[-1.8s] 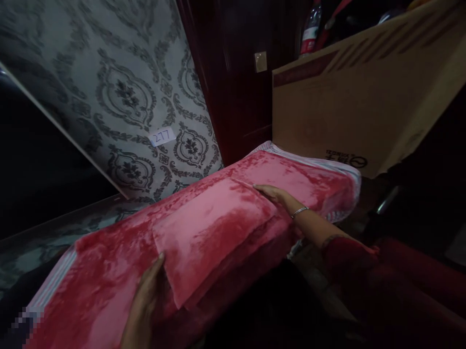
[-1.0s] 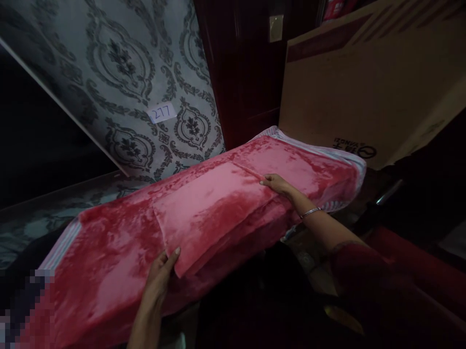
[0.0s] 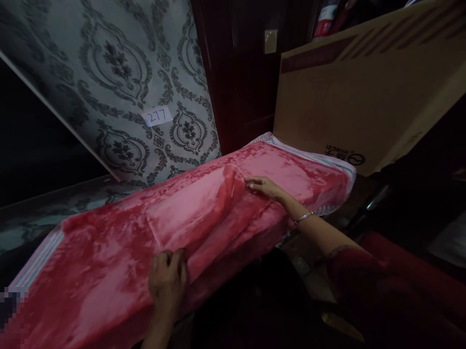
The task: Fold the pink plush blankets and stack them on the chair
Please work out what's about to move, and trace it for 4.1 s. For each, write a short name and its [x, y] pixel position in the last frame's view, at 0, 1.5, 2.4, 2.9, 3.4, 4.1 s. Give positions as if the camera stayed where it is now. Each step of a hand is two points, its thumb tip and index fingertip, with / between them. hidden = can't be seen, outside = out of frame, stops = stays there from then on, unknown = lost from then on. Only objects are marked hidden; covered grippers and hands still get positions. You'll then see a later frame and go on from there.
folded pink plush blanket: [206, 213] [208, 217] [209, 216] [207, 219] [209, 217] [212, 225]
left hand: [178, 258]/[182, 253] [172, 257]/[167, 253] [183, 267]/[179, 256] [181, 267]/[178, 257] [177, 222]/[176, 214] [191, 219]/[184, 207]
right hand: [248, 188]/[243, 183] [253, 185]/[248, 178] [251, 187]/[250, 179] [244, 185]/[239, 177] [229, 174]/[230, 171] [225, 173]/[221, 169]

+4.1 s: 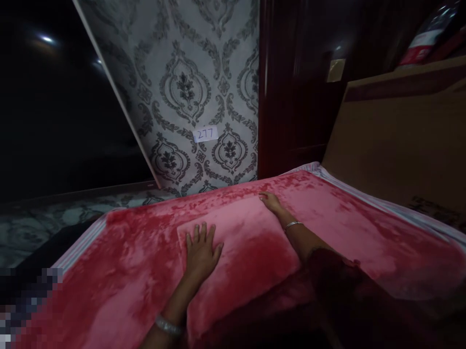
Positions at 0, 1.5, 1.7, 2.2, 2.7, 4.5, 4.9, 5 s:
folded pink plush blanket: [239, 257] [244, 256] [245, 255] [248, 253] [245, 253] [250, 256] stops
left hand: [219, 244]/[214, 227] [177, 231]/[183, 230] [174, 235]/[181, 232] [172, 241]/[176, 242] [184, 245]/[183, 253] [187, 249]/[183, 254] [184, 246]/[183, 245] [183, 245]/[180, 245]
right hand: [262, 198]/[258, 192] [250, 233]/[244, 220] stops

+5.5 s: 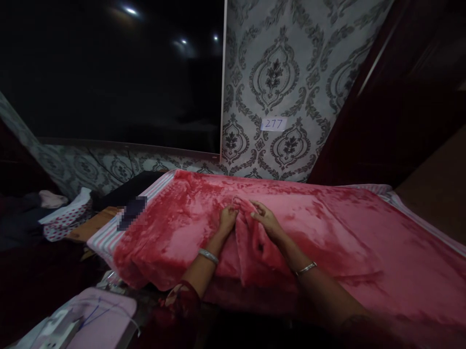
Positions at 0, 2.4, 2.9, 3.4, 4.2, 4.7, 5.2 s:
folded pink plush blanket: [297, 238] [253, 225] [265, 227] [262, 225] [257, 226] stops
left hand: [239, 210]/[236, 212] [220, 199]/[221, 190] [308, 233]/[320, 238] [299, 227]/[313, 228] [298, 224]/[309, 221] [298, 222]/[308, 219] [299, 225]/[315, 220]
right hand: [250, 211]/[247, 200] [324, 244]/[320, 231] [312, 247]/[307, 239] [320, 229]/[313, 222] [317, 225]/[313, 216] [304, 217]/[305, 219] [306, 205]/[304, 208]

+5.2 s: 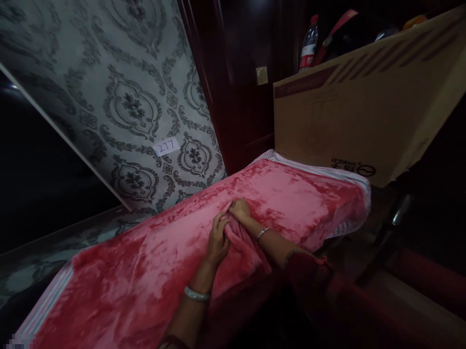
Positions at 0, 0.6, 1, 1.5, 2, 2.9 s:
left hand: [226, 233]/[231, 221] [231, 233]/[240, 220] [237, 231]/[252, 226] [228, 234]/[239, 227] [229, 235]/[242, 227] [238, 231]/[242, 221]
right hand: [229, 206]/[231, 208] [245, 216]/[244, 222] [248, 224]/[245, 226] [237, 210]/[240, 214] [237, 207]/[236, 209] [255, 238]/[249, 234]

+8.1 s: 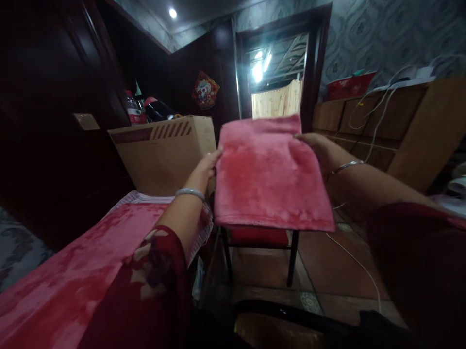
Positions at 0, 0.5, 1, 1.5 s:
folded pink plush blanket: [269, 173] [274, 191] [273, 192] [271, 193]
left hand: [228, 148]/[229, 154] [236, 169]/[227, 165] [234, 168]/[230, 166] [259, 188]/[251, 171]

